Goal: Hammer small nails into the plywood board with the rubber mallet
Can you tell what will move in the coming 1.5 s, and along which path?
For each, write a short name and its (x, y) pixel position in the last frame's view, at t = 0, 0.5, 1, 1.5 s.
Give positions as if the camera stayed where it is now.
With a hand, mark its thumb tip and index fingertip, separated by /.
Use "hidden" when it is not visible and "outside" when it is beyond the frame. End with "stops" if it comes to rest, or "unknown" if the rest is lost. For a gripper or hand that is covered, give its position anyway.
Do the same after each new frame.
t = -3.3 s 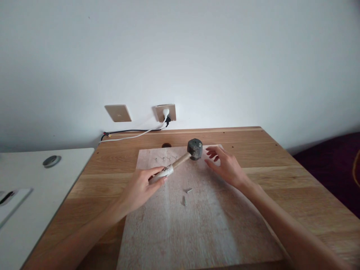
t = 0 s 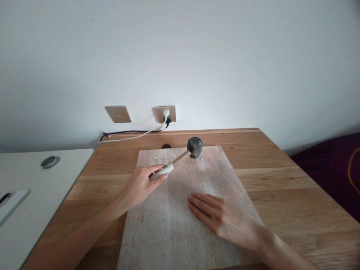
rubber mallet with wooden handle: (181, 157) (182, 158) (186, 158) (200, 158)
small metal nail: (203, 167) (210, 155) (210, 157) hidden
left hand: (167, 175)/(170, 170) (167, 176)/(170, 172) (169, 176)/(172, 173) (186, 173)/(188, 169)
right hand: (200, 214)/(190, 208) (214, 156)/(209, 156) (212, 158)/(211, 159) (218, 159)/(220, 148)

